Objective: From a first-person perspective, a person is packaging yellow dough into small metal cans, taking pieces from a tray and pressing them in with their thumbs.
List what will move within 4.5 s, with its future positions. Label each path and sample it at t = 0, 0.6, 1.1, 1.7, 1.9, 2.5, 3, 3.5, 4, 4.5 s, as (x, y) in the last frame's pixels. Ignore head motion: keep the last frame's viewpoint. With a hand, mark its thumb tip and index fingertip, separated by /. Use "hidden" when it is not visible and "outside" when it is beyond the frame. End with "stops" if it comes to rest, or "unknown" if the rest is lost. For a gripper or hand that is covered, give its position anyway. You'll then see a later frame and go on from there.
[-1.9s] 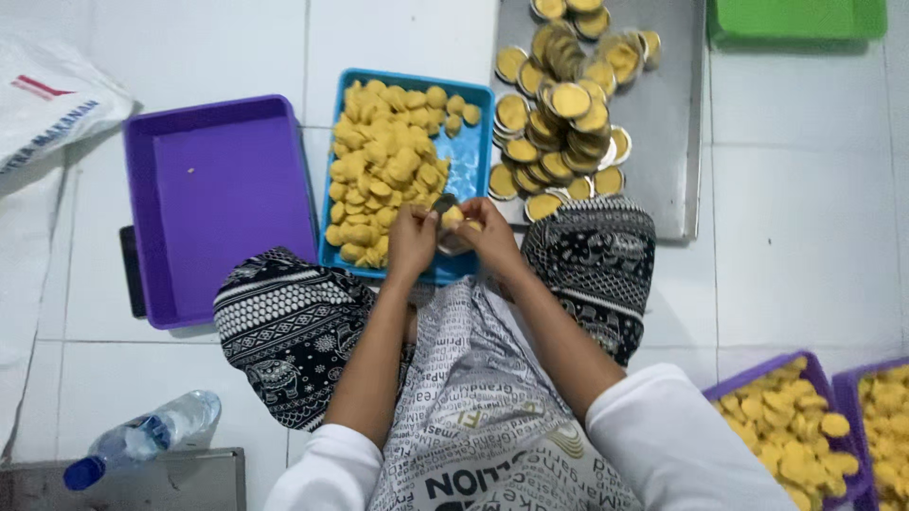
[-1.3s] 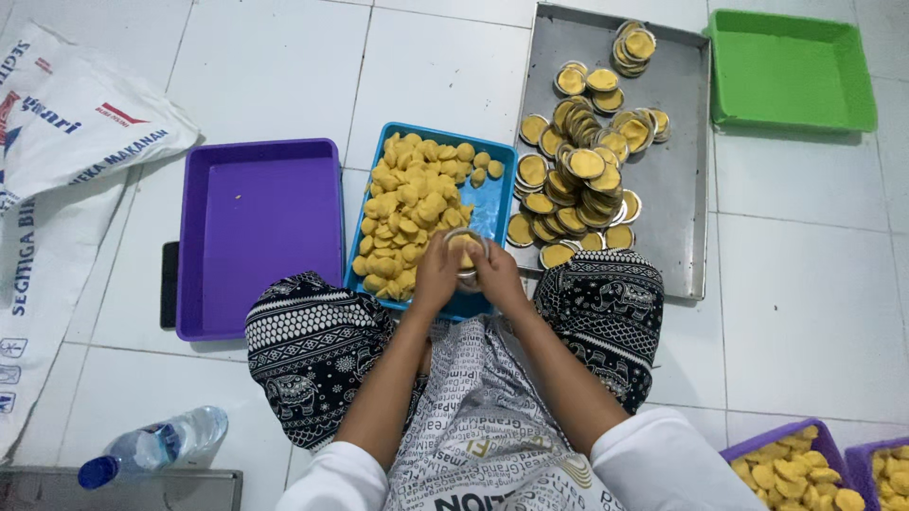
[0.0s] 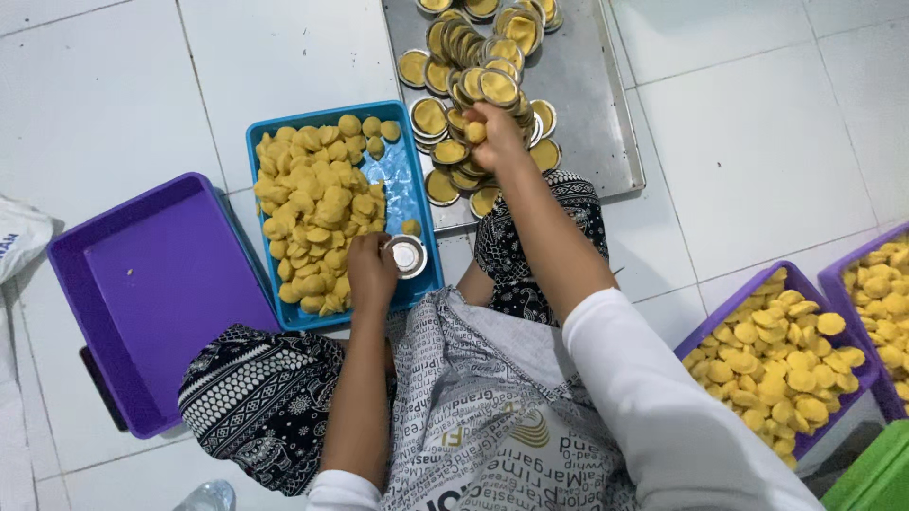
small metal tin: (405, 257) (381, 237) (368, 245) (392, 249) (420, 147) (466, 81) stops
clump of yellow dough pieces: hidden hidden hidden hidden hidden (373, 208) (368, 217) (376, 209) (387, 172) (392, 206)
left hand: (385, 246)/(387, 235) (363, 232)/(366, 235) (386, 227)/(363, 223) (380, 234)/(384, 224) (383, 235)/(378, 224) (394, 252)/(392, 237) (394, 250)/(389, 248) (397, 249)/(390, 250) (396, 250)/(390, 261) (395, 252)/(388, 259)
right hand: (475, 103)/(466, 112) (385, 239)/(391, 224) (374, 226)/(377, 230) (397, 240)/(394, 235) (435, 142)/(433, 145) (378, 197)/(377, 181) (360, 204)/(385, 199) (377, 217)/(388, 202) (412, 152)/(389, 151) (402, 175)/(391, 173)

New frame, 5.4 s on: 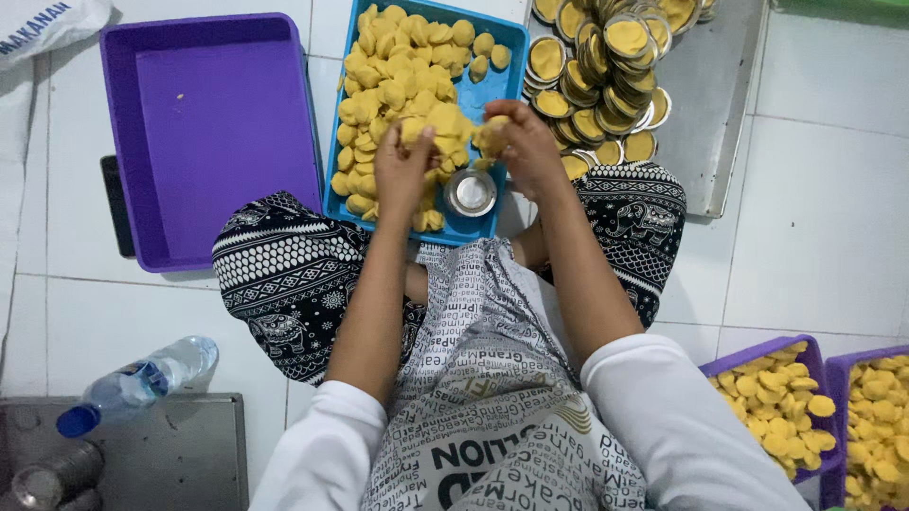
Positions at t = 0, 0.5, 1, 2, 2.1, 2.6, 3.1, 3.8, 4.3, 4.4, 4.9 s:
small metal tin: (472, 193) (472, 193) (472, 193) (472, 193) (472, 193) (472, 196) (471, 180) (472, 172) (476, 173) (475, 176) (597, 57)
clump of yellow dough pieces: (452, 132) (456, 143) (466, 145) (472, 153) (472, 150) (506, 142) (494, 146) hidden hidden hidden hidden
left hand: (428, 129)/(406, 120) (422, 127)/(420, 139) (477, 146)/(460, 121) (467, 144)/(466, 134) (459, 140)/(458, 132) (461, 179)/(466, 166) (464, 166)/(457, 173) (457, 148)/(468, 157) (490, 172)/(473, 140) (477, 166)/(470, 142) (465, 170)/(462, 163)
right hand: (498, 129)/(491, 105) (490, 131)/(491, 109) (471, 153)/(482, 132) (467, 160)/(472, 138) (480, 149)/(486, 137) (516, 140)/(519, 148) (507, 153)/(515, 147) (477, 160)/(482, 183) (480, 154)/(472, 172) (497, 149)/(475, 181) (604, 57)/(597, 68)

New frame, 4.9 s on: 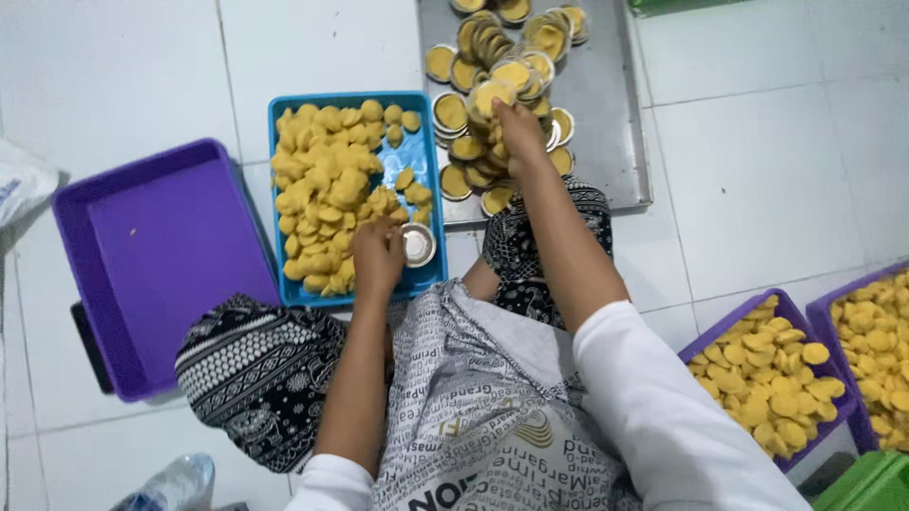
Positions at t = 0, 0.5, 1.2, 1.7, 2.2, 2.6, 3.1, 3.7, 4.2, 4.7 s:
small metal tin: (491, 101) (519, 97) (519, 97) (519, 97) (519, 97) (519, 97) hidden hidden hidden hidden
small metal tin: (415, 244) (412, 244) (400, 221) (376, 224) (389, 229) (466, 124) (522, 77) stops
small metal tin: hidden hidden hidden hidden hidden (415, 246) (413, 246) (385, 217) (387, 222) (425, 183)
left hand: (401, 228)/(398, 223) (396, 233)/(388, 235) (392, 220)/(389, 226) (360, 210)/(366, 200) (387, 221)/(376, 200) (406, 227)/(408, 223) (398, 236)/(392, 233) (380, 217)/(372, 214) (364, 216)/(371, 207) (385, 207)/(401, 205)
right hand: (497, 99)/(496, 109) (460, 173)/(460, 164) (409, 222)/(418, 203) (365, 230)/(370, 224) (403, 196)/(397, 215) (466, 129)/(470, 132) (458, 168)/(460, 151) (384, 210)/(387, 204) (390, 203)/(386, 210) (436, 172)/(441, 157)

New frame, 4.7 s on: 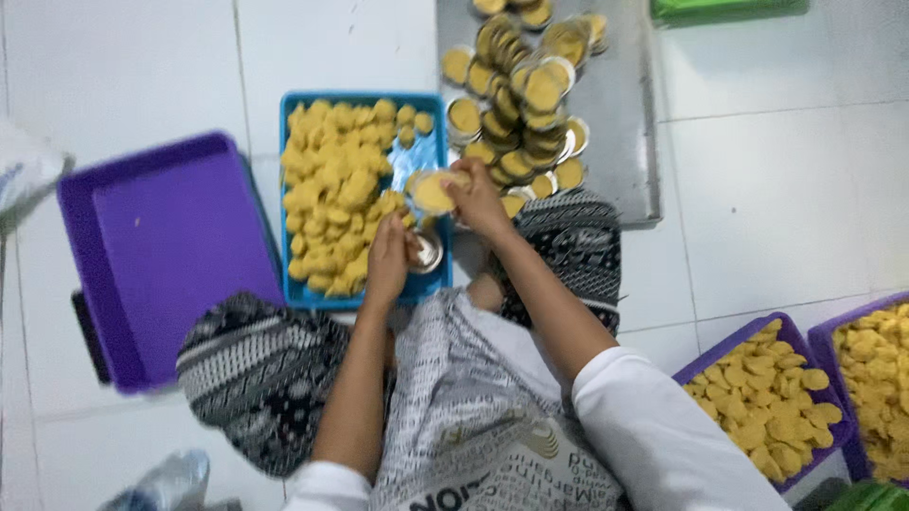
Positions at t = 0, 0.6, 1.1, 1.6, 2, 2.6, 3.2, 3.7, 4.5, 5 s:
small metal tin: (436, 192) (534, 85) (534, 85) (534, 85) (534, 85) (534, 85) (534, 85) (534, 85) hidden hidden
small metal tin: (423, 251) (423, 251) (424, 253) (411, 234) (391, 231) (393, 239) (404, 223) (411, 243) (539, 80) (539, 80)
left hand: (395, 215)/(411, 212) (404, 226)/(406, 216) (406, 245)/(406, 235) (397, 229)/(395, 233) (378, 219)/(379, 220) (379, 221)/(383, 217) (406, 225)/(386, 201) (412, 222)/(408, 211) (406, 242)/(400, 232) (405, 234)/(400, 239)
right hand: (448, 181)/(453, 166) (471, 141)/(482, 120) (417, 213)/(406, 193) (450, 176)/(428, 170) (393, 238)/(397, 215) (383, 237)/(393, 232) (410, 210)/(410, 214) (419, 218)/(407, 228) (504, 111)/(519, 114) (424, 213)/(430, 188)

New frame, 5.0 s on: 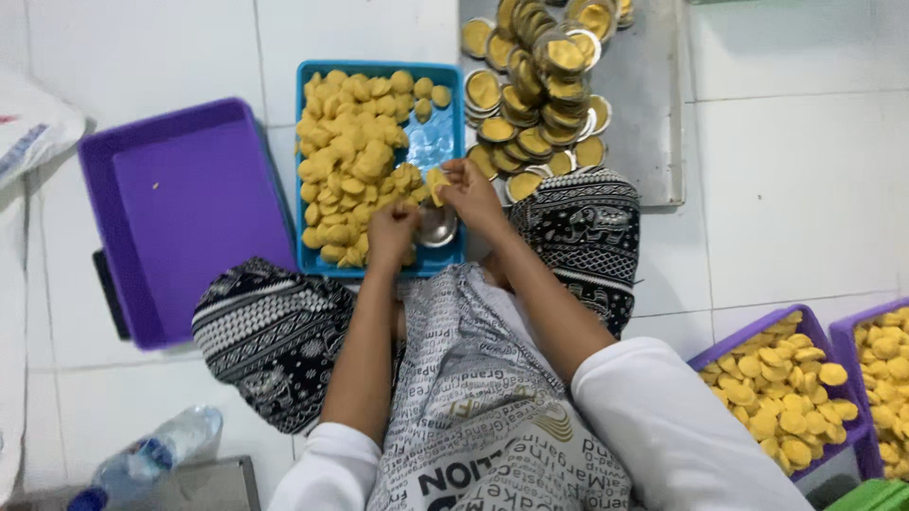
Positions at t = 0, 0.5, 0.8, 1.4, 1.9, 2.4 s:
small metal tin: (430, 223) (410, 190) (407, 192) (426, 207) (468, 138) (562, 59)
left hand: (420, 211)/(414, 216) (408, 190)/(401, 187) (406, 186)/(392, 178) (408, 195)/(414, 182) (418, 187)/(430, 177) (417, 217)/(418, 206)
right hand: (439, 190)/(446, 164) (420, 203)/(418, 190) (454, 182)/(435, 168) (410, 189)/(409, 192) (474, 137)/(488, 123) (539, 105)/(555, 67)

